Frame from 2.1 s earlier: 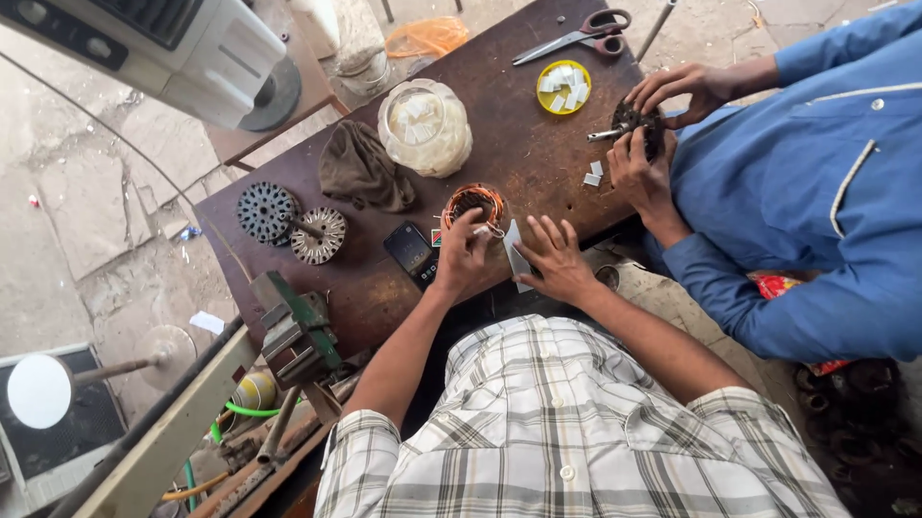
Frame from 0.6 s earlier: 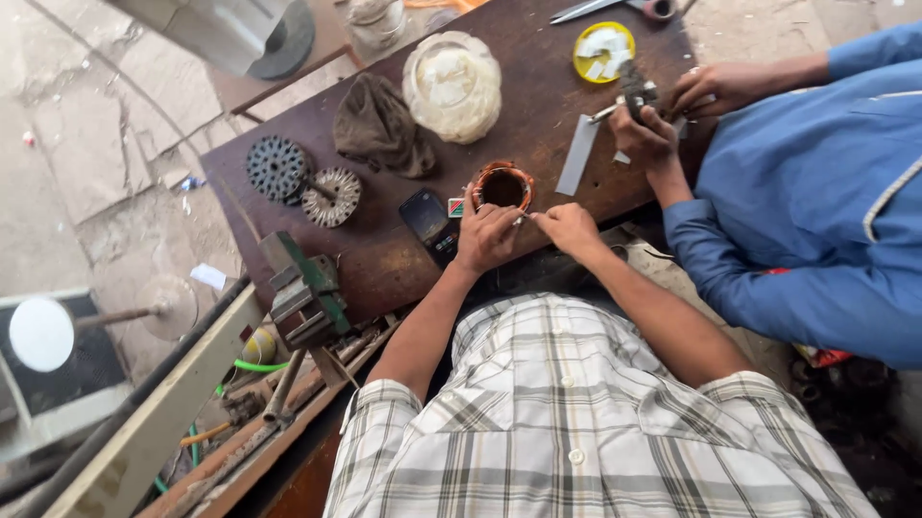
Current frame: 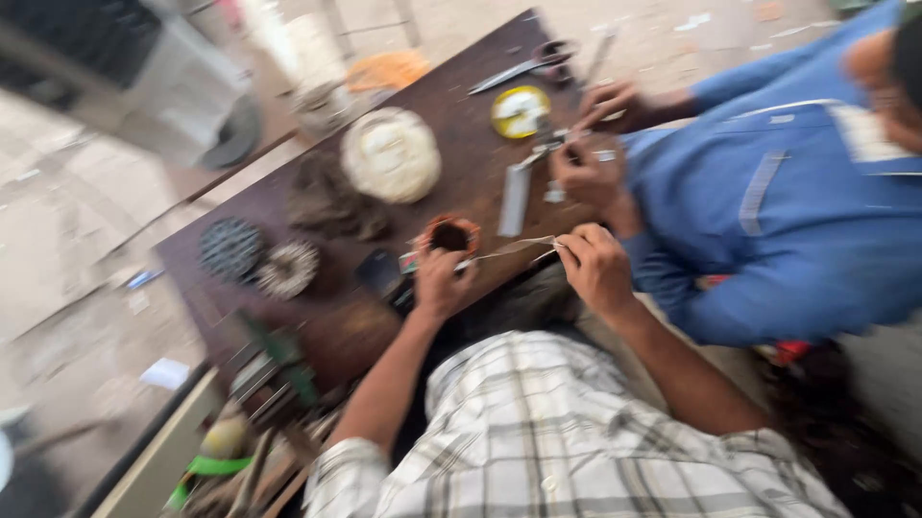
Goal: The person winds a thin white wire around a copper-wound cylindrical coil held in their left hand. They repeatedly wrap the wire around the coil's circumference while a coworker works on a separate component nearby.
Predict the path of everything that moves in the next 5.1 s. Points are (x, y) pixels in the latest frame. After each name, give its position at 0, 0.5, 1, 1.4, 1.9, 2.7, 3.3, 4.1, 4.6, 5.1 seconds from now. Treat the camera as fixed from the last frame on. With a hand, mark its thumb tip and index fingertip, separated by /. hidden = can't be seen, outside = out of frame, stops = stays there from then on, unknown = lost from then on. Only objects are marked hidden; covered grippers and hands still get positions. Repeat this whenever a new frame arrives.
thin white wire: (514, 248) (642, 269) (558, 258) (487, 249) (493, 274) (508, 273) (478, 262) (475, 258) (477, 270) (535, 259)
left hand: (474, 262)/(469, 255) (475, 263)/(478, 234) (480, 259)/(471, 225) (479, 264)/(465, 228) (472, 264)/(448, 230) (471, 262)/(456, 234) (463, 264)/(462, 249) (475, 263)/(467, 254) (477, 278)/(468, 266) (481, 267)/(469, 264)
right hand: (558, 245)/(563, 240) (823, 262)/(837, 261) (602, 186)/(601, 178) (485, 235)/(482, 235) (510, 255)/(509, 256) (561, 283)/(560, 285) (483, 273)/(487, 262) (484, 251)/(489, 250) (488, 270)/(500, 274) (580, 266)/(584, 260)

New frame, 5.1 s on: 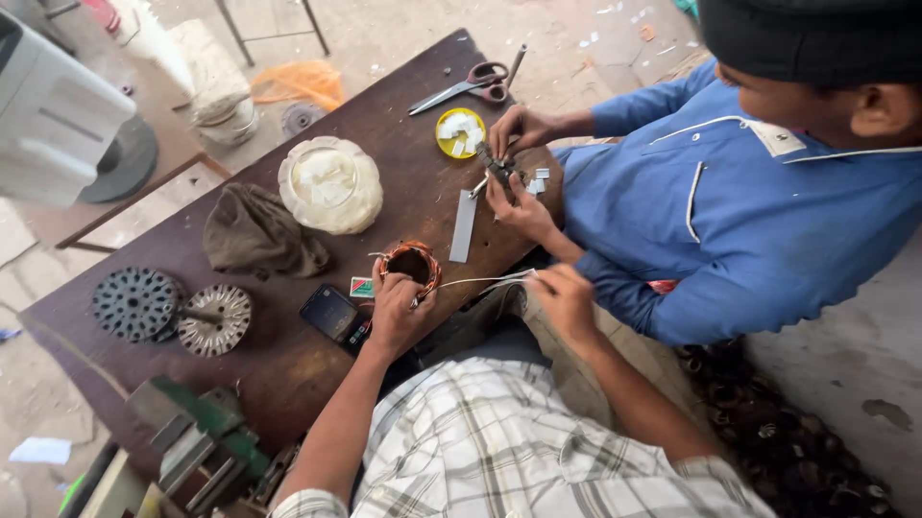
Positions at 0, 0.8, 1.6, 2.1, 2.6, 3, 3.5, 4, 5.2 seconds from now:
thin white wire: (490, 281) (592, 324) (444, 283) (447, 299) (434, 291) (417, 282) (428, 288) (440, 294) (441, 282)
left hand: (433, 293)/(422, 291) (431, 292)/(438, 272) (425, 284)/(423, 252) (426, 285)/(399, 251) (423, 283)/(391, 243) (424, 281)/(415, 261) (430, 287)/(413, 263) (428, 294)/(422, 280) (430, 296)/(424, 285)
right hand: (532, 283)/(536, 276) (760, 332)/(771, 330) (420, 261)/(421, 265) (453, 289)/(456, 292) (427, 285)/(426, 287) (413, 265)/(417, 261) (518, 316)/(530, 304) (466, 260)/(462, 279) (438, 288)/(449, 286)

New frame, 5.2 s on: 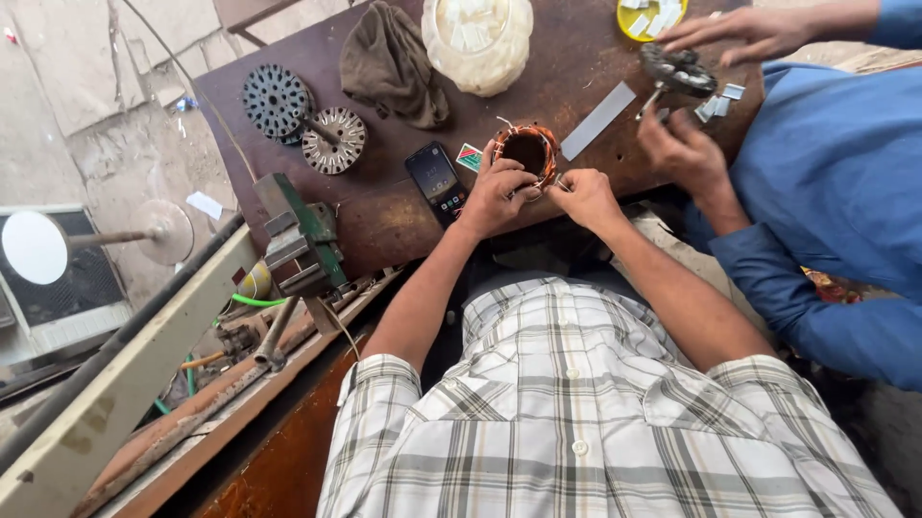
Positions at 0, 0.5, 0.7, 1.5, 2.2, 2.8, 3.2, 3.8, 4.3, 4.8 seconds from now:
thin white wire: (555, 184) (640, 162) (701, 175) (599, 164) (570, 185) (561, 167) (557, 177) (568, 184) (559, 186) (553, 185)
left hand: (538, 194)/(536, 180) (542, 185)/(549, 171) (538, 186)/(551, 172) (541, 183)/(549, 151) (539, 186)/(534, 148) (544, 178)/(531, 132) (542, 174)/(528, 128) (529, 189)/(536, 139) (537, 188)/(535, 141) (542, 190)/(533, 141)
right hand: (550, 190)/(561, 192) (744, 143)/(745, 145) (867, 145)/(874, 140) (715, 116)/(690, 107) (592, 191)/(590, 191) (552, 164)/(554, 169) (588, 154)/(582, 151) (585, 174)/(580, 173) (570, 201)/(570, 201) (560, 188)/(585, 192)

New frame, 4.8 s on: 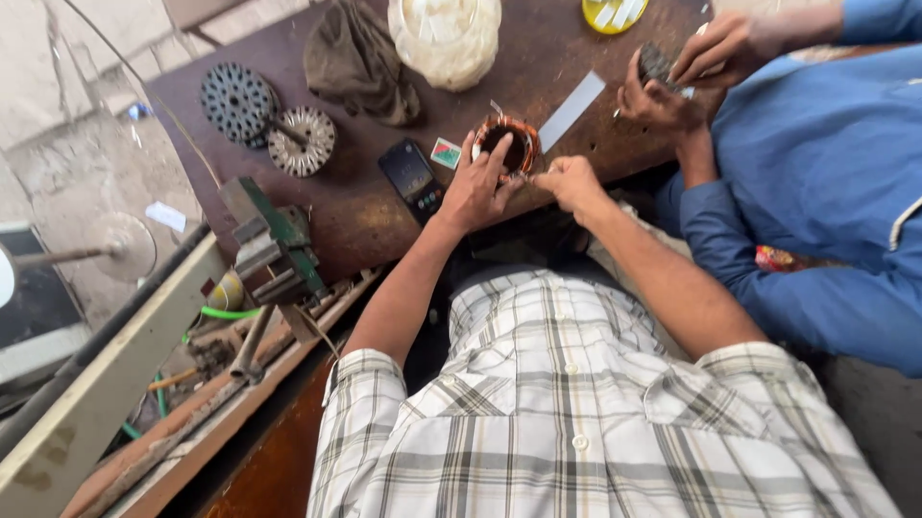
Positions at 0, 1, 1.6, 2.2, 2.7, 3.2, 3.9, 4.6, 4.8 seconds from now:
thin white wire: (529, 178) (603, 165) (654, 145) (536, 178) (534, 189) (527, 174) (530, 189) (521, 175) (524, 178)
left hand: (518, 183)/(507, 133) (523, 176)/(514, 145) (516, 179)/(511, 148) (514, 181)/(513, 141) (510, 182)/(502, 135) (519, 179)/(503, 132) (519, 179)/(508, 134) (507, 188)/(522, 173) (503, 190)/(522, 173)
right hand: (535, 180)/(560, 184) (680, 163)/(687, 159) (786, 110)/(789, 110) (561, 173)/(563, 172) (557, 191)/(559, 192) (526, 162)/(526, 162) (545, 223)/(544, 224) (527, 179)/(538, 192) (529, 179)/(547, 193)

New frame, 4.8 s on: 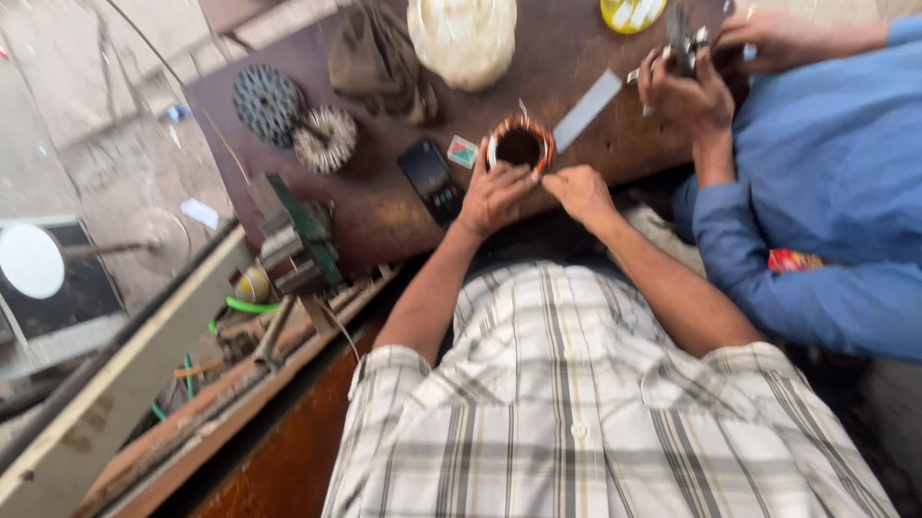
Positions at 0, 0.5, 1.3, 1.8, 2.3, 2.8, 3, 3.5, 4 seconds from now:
thin white wire: (540, 177) (546, 173) (543, 162) (552, 203) (545, 179) (565, 181) (554, 189) (541, 177) (545, 176)
left hand: (518, 188)/(537, 171) (543, 173)/(535, 163) (530, 184)/(538, 140) (524, 187)/(515, 140) (528, 180)/(520, 134) (528, 180)/(525, 131) (523, 179)/(532, 132) (526, 182)/(526, 133) (539, 183)/(534, 171)
right hand: (545, 178)/(563, 192) (556, 168)/(561, 161) (544, 146)/(540, 143) (578, 193)/(576, 196) (538, 167)/(539, 177) (580, 159)/(576, 156) (553, 211)/(561, 204) (548, 180)/(567, 189) (548, 179)/(577, 186)

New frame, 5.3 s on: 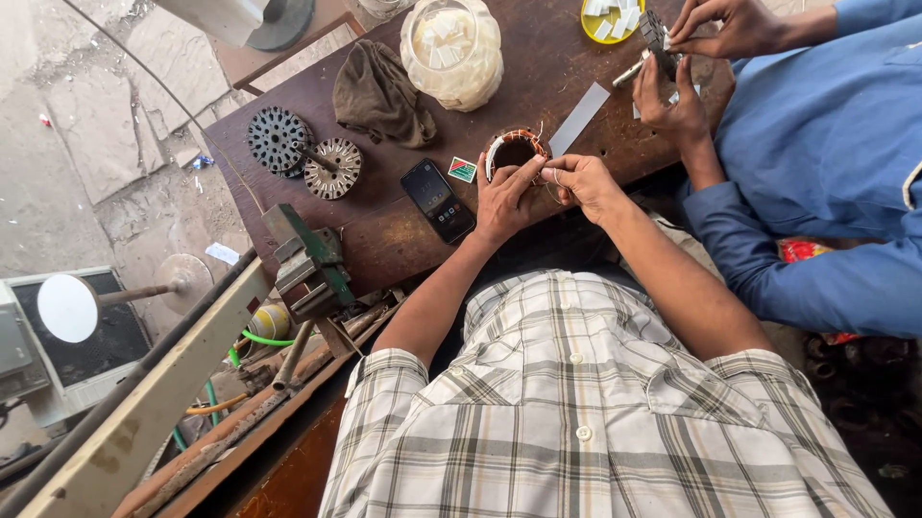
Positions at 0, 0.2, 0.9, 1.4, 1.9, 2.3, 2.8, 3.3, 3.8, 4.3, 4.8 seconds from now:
thin white wire: (553, 187) (551, 183) (558, 205) (550, 196) (557, 182) (544, 174) (553, 169) (551, 169) (550, 162) (594, 127) (548, 143)
left hand: (536, 188)/(545, 151) (536, 187)/(537, 149) (535, 191)/(514, 141) (539, 185)/(518, 139) (540, 183)/(522, 135) (535, 185)/(530, 163) (541, 177)/(539, 162) (538, 177)/(535, 168) (540, 182)/(536, 164) (544, 176)/(530, 166) (542, 172)/(522, 121)
right hand: (545, 168)/(541, 168) (540, 170)/(537, 170) (576, 204)/(575, 203) (541, 180)/(544, 184) (575, 151)/(568, 149) (562, 182)/(551, 186) (553, 164)/(562, 164) (553, 170)/(561, 180) (551, 166)/(563, 174) (656, 95)/(654, 85) (537, 127)/(533, 124)

